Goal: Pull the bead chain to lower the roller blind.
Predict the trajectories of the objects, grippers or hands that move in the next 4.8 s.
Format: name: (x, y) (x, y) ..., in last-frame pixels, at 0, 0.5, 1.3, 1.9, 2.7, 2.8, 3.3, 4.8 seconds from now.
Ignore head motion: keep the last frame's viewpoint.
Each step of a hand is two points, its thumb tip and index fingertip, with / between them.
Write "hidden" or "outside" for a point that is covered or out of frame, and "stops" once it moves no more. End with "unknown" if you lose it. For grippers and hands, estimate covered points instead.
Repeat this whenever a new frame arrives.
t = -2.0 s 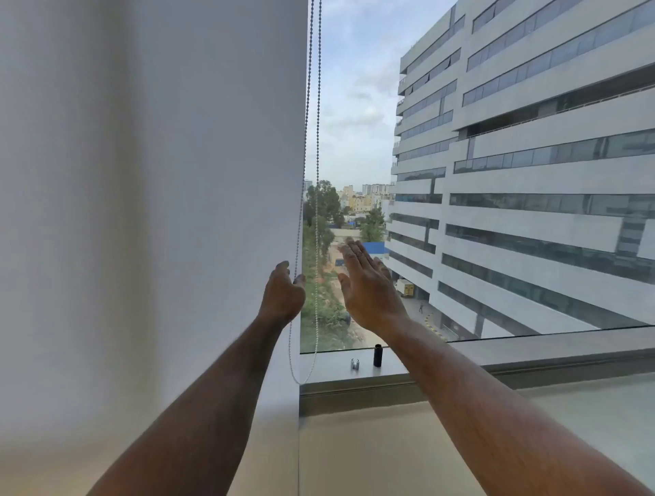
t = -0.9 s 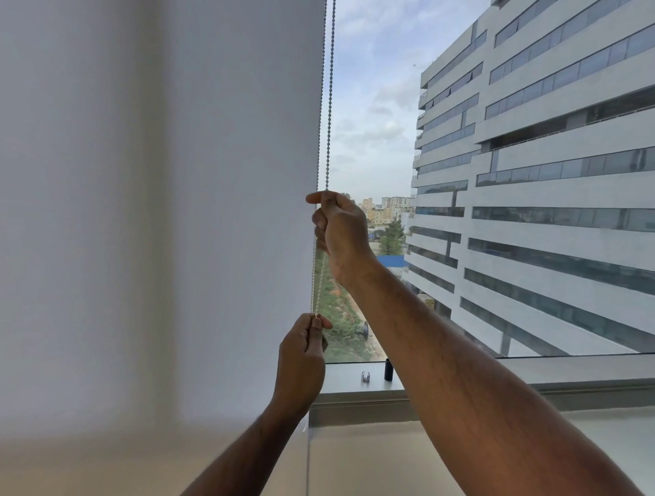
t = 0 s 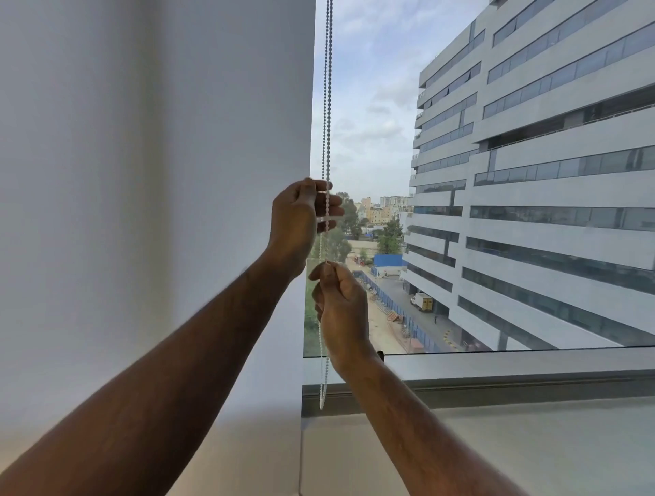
white bead chain: (326, 205) (324, 220) (339, 213) (343, 214) (330, 224) (326, 224) (336, 216) (331, 219)
white roller blind: (154, 235) (155, 233) (129, 228) (145, 216) (164, 206) (163, 206) (154, 195) (148, 166)
left hand: (304, 187)/(328, 190) (318, 152)/(342, 152) (332, 266)/(353, 284) (334, 322)/(361, 330) (323, 167)/(344, 166) (321, 170)/(344, 175) (333, 246)/(351, 261) (320, 159)/(344, 161)
right hand: (328, 268)/(309, 279) (326, 301)/(308, 312) (348, 135)/(320, 144) (343, 183)/(327, 196) (325, 308)/(307, 326) (325, 310)/(306, 329) (361, 223)/(325, 228) (331, 289)/(309, 305)

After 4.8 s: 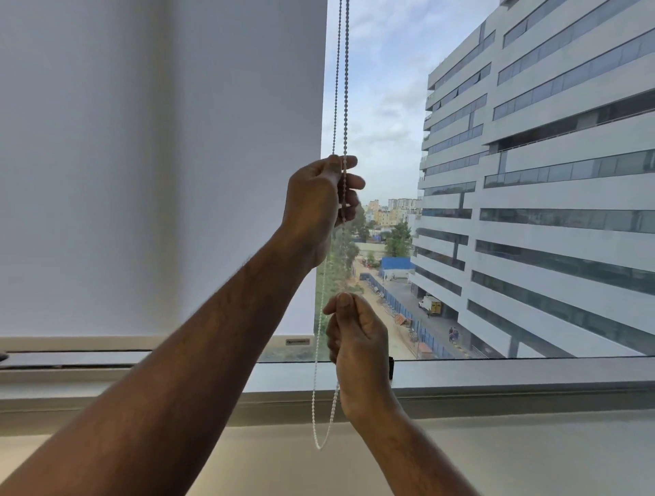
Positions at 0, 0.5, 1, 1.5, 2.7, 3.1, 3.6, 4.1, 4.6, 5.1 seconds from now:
white bead chain: (342, 225) (339, 219) (348, 223) (339, 225) (328, 225) (332, 222) (330, 217) (336, 208) (321, 220) (328, 216)
white roller blind: (160, 174) (156, 167) (157, 158) (154, 154) (166, 127) (152, 110) (141, 101) (141, 82) (154, 74) (148, 60)
left hand: (331, 164)/(356, 166) (334, 201)/(355, 217) (343, 282)/(360, 304) (331, 311)/(356, 325) (323, 186)/(343, 196) (324, 254)/(345, 271) (324, 293)/(345, 309) (310, 223)/(331, 220) (319, 176)/(341, 176) (326, 222)/(346, 234)
right hand: (342, 297)/(320, 313) (347, 294)/(315, 302) (356, 139)/(325, 148) (343, 176)/(326, 185) (335, 275)/(305, 289) (363, 183)/(325, 190) (335, 155)/(315, 164) (334, 232)/(314, 244) (322, 305)/(305, 321) (358, 232)/(332, 236)

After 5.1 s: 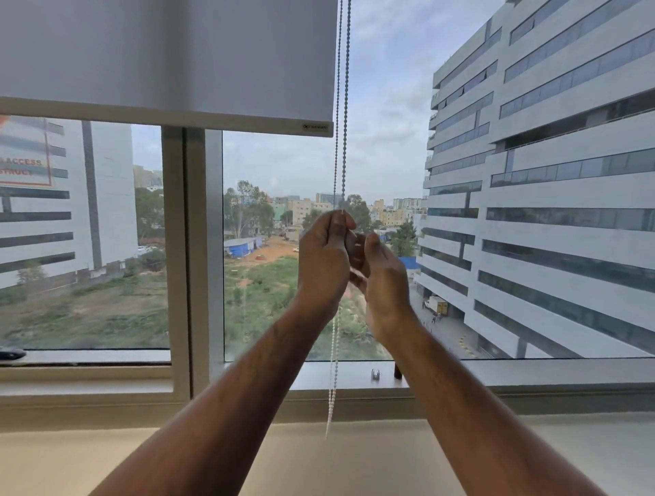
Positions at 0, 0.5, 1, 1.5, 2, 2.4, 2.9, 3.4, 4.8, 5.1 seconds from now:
white bead chain: (341, 215) (352, 221) (357, 217) (342, 222) (337, 213) (342, 221) (341, 222) (343, 217) (352, 222) (357, 219)
white roller blind: (168, 63) (161, 50) (168, 47) (186, 28) (240, 22) hidden hidden hidden hidden hidden
left hand: (338, 221)/(358, 233) (346, 278)/(363, 296) (332, 265)/(357, 267) (331, 176)/(344, 173) (333, 205)/(352, 213) (339, 267)/(354, 281) (334, 295)/(350, 306) (316, 226)/(337, 227) (347, 288)/(362, 301) (352, 296)/(367, 309)
right hand: (370, 231)/(344, 235) (352, 160)/(332, 162) (359, 193)/(340, 203) (340, 289)/(324, 303) (342, 287)/(318, 300) (356, 188)/(325, 197) (339, 176)/(326, 188) (340, 253)/(325, 270) (356, 169)/(343, 161) (360, 178)/(341, 178)

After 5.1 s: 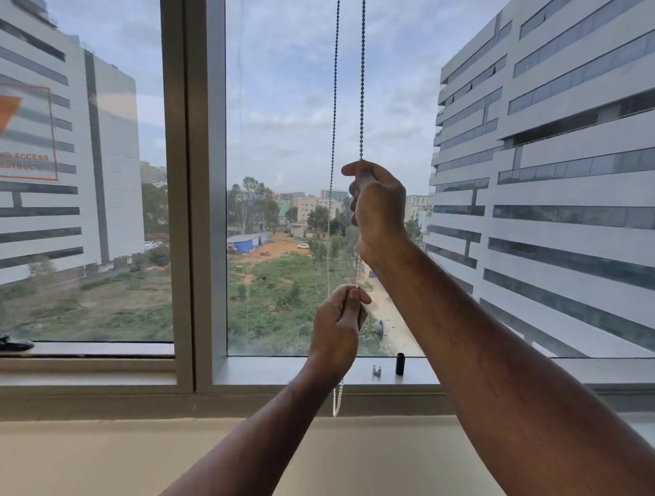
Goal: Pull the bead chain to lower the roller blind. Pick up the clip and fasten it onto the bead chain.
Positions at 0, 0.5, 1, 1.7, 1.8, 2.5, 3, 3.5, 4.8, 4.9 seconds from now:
white bead chain: (358, 215) (356, 212) (349, 214) (334, 210) (335, 211) (349, 220) (343, 230) (343, 248) (286, 302) (286, 302)
left hand: (352, 292)/(367, 305) (332, 239)/(353, 238) (342, 174)/(359, 173) (330, 237)/(345, 250) (330, 236)/(347, 250) (340, 241)/(351, 258) (333, 252)/(342, 263) (328, 275)/(334, 285) (377, 376)/(381, 364) (376, 377)/(381, 367)
right hand: (362, 173)/(342, 173) (357, 238)/(340, 248) (350, 302)/(334, 312) (368, 226)/(345, 220) (367, 194)/(346, 189) (346, 181)/(332, 184) (335, 225)/(322, 230) (351, 274)/(340, 277) (395, 367)/(395, 362) (394, 366)/(397, 365)

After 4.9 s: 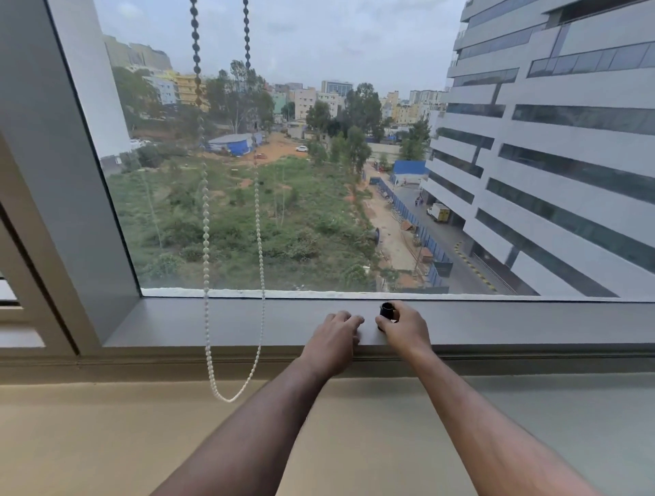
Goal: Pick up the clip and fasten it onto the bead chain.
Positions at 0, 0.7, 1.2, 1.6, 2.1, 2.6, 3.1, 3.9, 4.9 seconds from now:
white bead chain: (207, 225) (275, 186) (290, 181) (299, 191) (306, 181) (299, 195) (300, 213) (303, 212) (290, 195)
black cylindrical chain weight: (387, 313) (291, 313) (270, 373) (275, 396) (280, 406) (296, 422) (301, 444) (294, 438) (261, 415)
small clear plastic clip: (344, 320) (305, 394) (210, 372) (237, 386) (253, 408) (233, 420) (238, 443) (236, 435) (246, 407)
left hand: (350, 333)/(359, 317) (306, 396)/(313, 388) (214, 374)/(224, 352) (239, 387)/(251, 364) (255, 402)/(272, 386) (239, 417)/(252, 400) (243, 441)/(260, 410) (247, 434)/(257, 412) (245, 412)/(250, 409)
right hand: (377, 318)/(381, 316) (274, 302)/(267, 301) (252, 383)/(256, 374) (257, 404)/(260, 394) (252, 403)/(258, 393) (261, 444)/(271, 404) (253, 466)/(268, 426) (251, 450)/(279, 437) (237, 432)/(245, 418)

